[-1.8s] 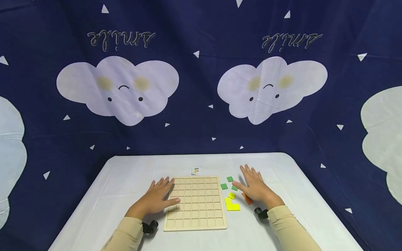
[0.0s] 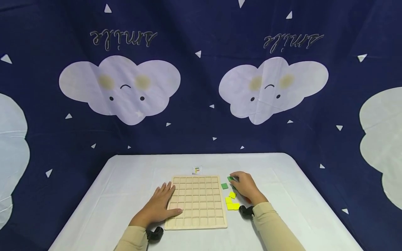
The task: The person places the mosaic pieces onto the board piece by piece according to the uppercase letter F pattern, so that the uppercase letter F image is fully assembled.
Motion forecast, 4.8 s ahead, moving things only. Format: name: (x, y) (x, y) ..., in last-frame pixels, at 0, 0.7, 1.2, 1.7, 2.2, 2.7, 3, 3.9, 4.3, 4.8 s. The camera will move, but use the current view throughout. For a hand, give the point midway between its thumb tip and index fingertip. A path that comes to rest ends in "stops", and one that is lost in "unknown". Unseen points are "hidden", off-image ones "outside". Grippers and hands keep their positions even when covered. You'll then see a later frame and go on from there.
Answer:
green square mosaic tile: (230, 179) (231, 180) (230, 179) (231, 180) (231, 180) (230, 179) (229, 179) (217, 177) (212, 179) (204, 179)
right hand: (231, 179) (231, 179) (231, 181) (231, 180) (231, 179) (231, 178) (229, 178) (218, 177) (212, 179) (205, 179)

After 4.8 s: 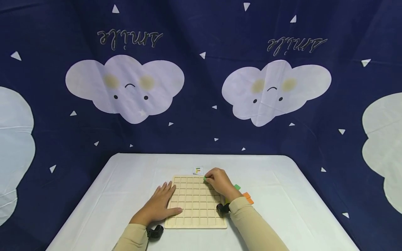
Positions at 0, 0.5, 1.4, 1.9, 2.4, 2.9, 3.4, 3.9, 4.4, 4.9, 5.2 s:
green square mosaic tile: (205, 179) (197, 181) (189, 185) stops
green square mosaic tile: (225, 187) (225, 187) (225, 187) (225, 187) (225, 187) (225, 187) (225, 187) (225, 187) (224, 187) (220, 184) (214, 182)
right hand: (206, 179) (198, 182) (189, 186) (189, 186) (190, 185) (207, 178) (225, 185) (227, 189) (225, 188) (221, 184) (216, 183)

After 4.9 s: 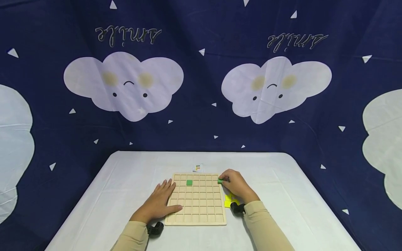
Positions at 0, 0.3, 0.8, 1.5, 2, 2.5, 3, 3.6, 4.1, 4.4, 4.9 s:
green square mosaic tile: (220, 181) (214, 180) (201, 181) (195, 183) stops
green square mosaic tile: (236, 184) (236, 184) (236, 184) (236, 184) (236, 184) (236, 184) (236, 184) (235, 184) (233, 184) (229, 182) (218, 181)
right hand: (221, 182) (215, 181) (202, 182) (197, 183) (197, 183) (219, 180) (235, 185) (236, 186) (233, 185) (230, 183) (218, 182)

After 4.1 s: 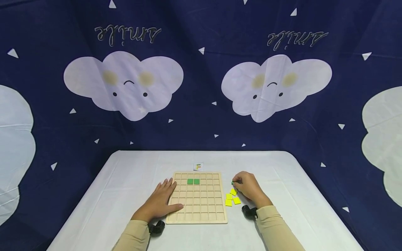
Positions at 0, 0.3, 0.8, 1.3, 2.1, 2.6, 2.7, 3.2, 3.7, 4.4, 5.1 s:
green square mosaic tile: (234, 183) (230, 181) (218, 180) (204, 181) stops
yellow square mosaic tile: (234, 192) (234, 192) (234, 192) (234, 192) (234, 192) (234, 192) (234, 192) (233, 192) (233, 191) (232, 189) (213, 185)
right hand: (234, 183) (230, 182) (218, 181) (205, 182) (202, 183) (221, 176) (225, 178) (233, 192) (234, 193) (232, 192) (214, 185)

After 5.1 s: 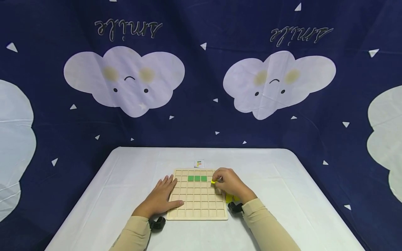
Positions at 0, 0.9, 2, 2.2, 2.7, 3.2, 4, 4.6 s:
yellow square mosaic tile: (214, 183) (190, 185) stops
right hand: (215, 183) (191, 186) (209, 179) (218, 181) (230, 195) stops

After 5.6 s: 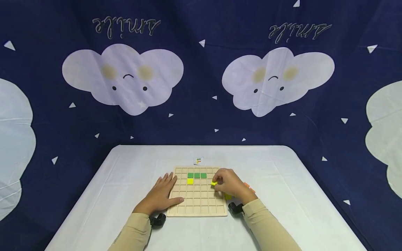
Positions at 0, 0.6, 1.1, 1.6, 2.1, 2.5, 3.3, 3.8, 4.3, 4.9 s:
yellow square mosaic tile: (214, 183) (198, 187) (190, 188) stops
right hand: (215, 185) (199, 189) (192, 189) (190, 189) (193, 189) (208, 183) (228, 194) stops

